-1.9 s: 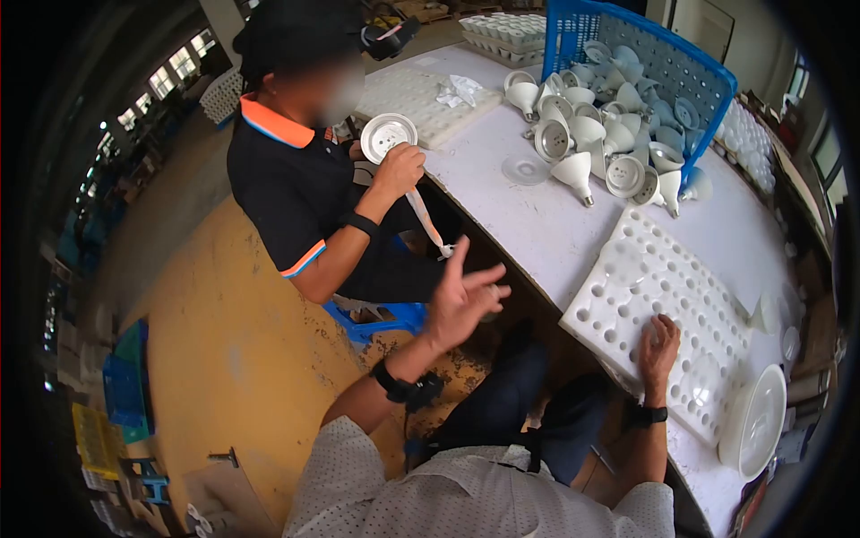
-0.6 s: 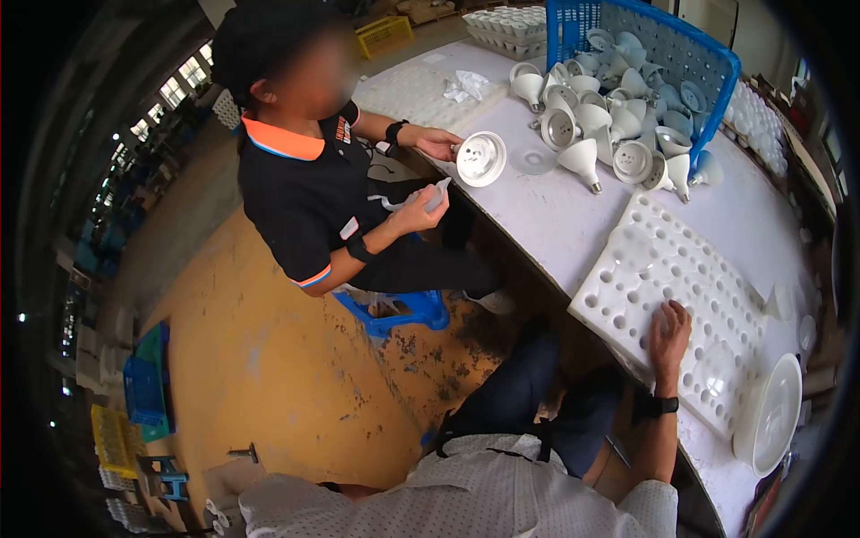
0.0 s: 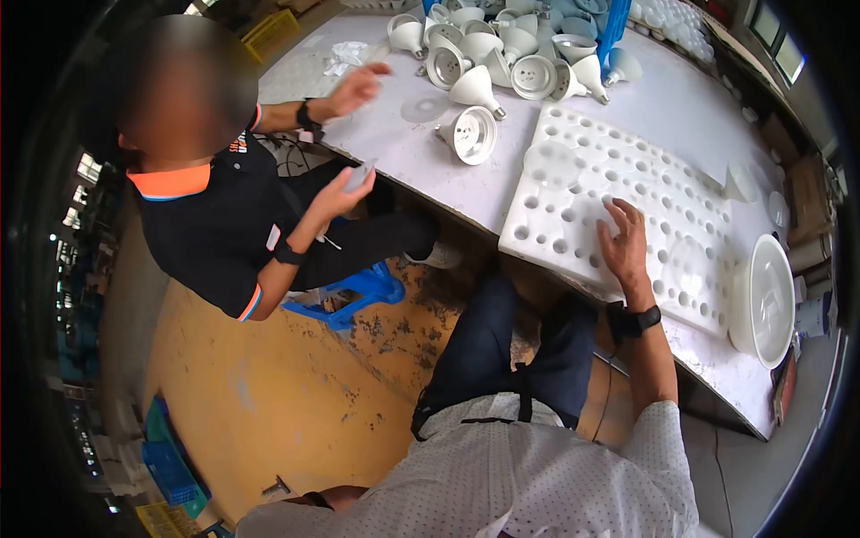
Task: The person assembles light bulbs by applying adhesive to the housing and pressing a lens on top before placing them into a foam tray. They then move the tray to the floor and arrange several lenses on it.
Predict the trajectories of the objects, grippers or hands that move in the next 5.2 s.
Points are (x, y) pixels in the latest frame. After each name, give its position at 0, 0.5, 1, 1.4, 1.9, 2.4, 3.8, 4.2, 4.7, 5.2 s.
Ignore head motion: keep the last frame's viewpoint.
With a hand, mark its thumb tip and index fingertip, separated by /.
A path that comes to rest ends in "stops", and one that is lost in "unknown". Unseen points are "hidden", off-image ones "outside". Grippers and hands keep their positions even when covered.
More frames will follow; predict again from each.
white light bulb housing: (469, 136) (469, 136) (467, 110) (468, 111) (481, 112) (475, 143) hidden (489, 265) (512, 288) (511, 293)
clear round textured lens: (551, 165) (551, 165) (551, 165) (551, 165) (551, 165) (551, 165) (591, 183) (578, 253) (532, 288) (534, 290)
left hand: (395, 505)/(397, 501) (399, 488)/(401, 485) (380, 443)/(381, 438) (398, 249)/(398, 228) (460, 141)/(454, 109) (458, 166)/(452, 147) unknown
right hand: (600, 225)/(605, 204) (528, 166)/(531, 144) (472, 134)/(490, 113) (554, 185)/(561, 184) (637, 340)/(647, 335) (561, 198)/(577, 158) (624, 173)/(590, 148) (579, 296)/(583, 207) (513, 340)/(529, 244) (514, 349)/(528, 248)

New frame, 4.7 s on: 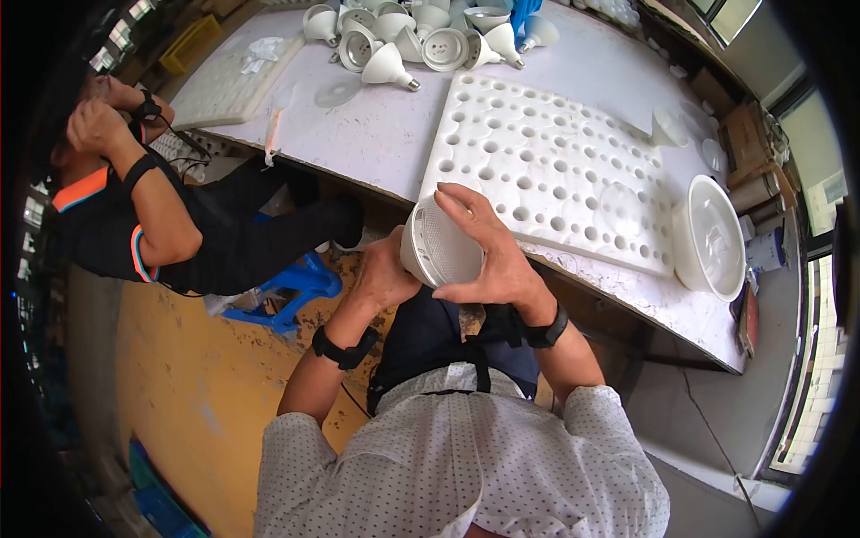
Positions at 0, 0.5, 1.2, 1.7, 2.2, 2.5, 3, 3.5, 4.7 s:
white light bulb housing: (427, 245) (428, 249) (434, 257) (440, 267) (446, 282) (450, 277) (454, 281) (450, 278) (439, 258)
clear round textured lens: (447, 241) (451, 243) (458, 248) (462, 260) (466, 280) (470, 275) (473, 281) (468, 277) (447, 238)
left hand: (432, 263)/(420, 234) (430, 264)/(423, 244) (433, 275)/(423, 255) (434, 281)/(425, 261) (458, 313)/(453, 247) (478, 303)/(449, 242) (476, 309)/(453, 242) (473, 303)/(451, 238) (392, 213)/(453, 227)
right hand: (438, 298)/(438, 196) (441, 308)/(439, 201) (440, 307)/(445, 203) (450, 306)/(452, 214) (456, 315)/(454, 232) (457, 312)/(459, 230) (459, 316)/(462, 238) (457, 313)/(454, 242) (459, 299)/(471, 206)

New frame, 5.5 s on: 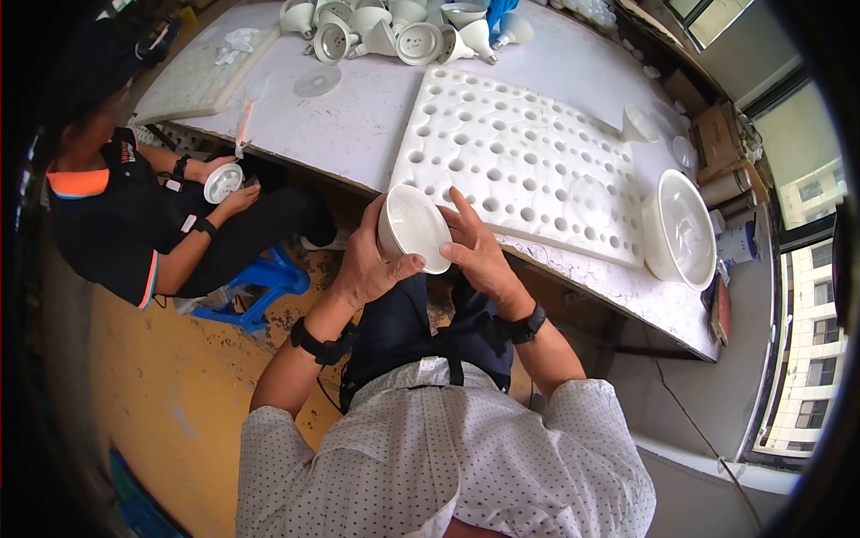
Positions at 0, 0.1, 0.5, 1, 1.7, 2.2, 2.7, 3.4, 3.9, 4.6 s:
white light bulb housing: (406, 230) (408, 233) (423, 236) (428, 236) (440, 250) (432, 239) (452, 250) (481, 206) (495, 203) (495, 198)
clear round textured lens: (419, 229) (424, 231) (438, 237) (440, 257) (436, 259) (433, 260) (455, 266) hidden hidden hidden
left hand: (420, 258)/(396, 194) (437, 272)/(396, 194) (432, 281)/(413, 200) (434, 270)/(427, 222) (439, 288)/(448, 255) (420, 273)/(421, 219) (444, 280)/(440, 211) (474, 232)/(477, 189) (479, 198)/(486, 170) (476, 202)/(485, 169)
right hand: (442, 250)/(454, 192) (440, 246)/(437, 203) (441, 255)/(438, 205) (435, 273)/(445, 207) (438, 292)/(446, 227) (431, 280)/(441, 216) (458, 288)/(462, 227) (490, 230)/(493, 182) (522, 207)/(511, 218) (508, 220)/(514, 198)

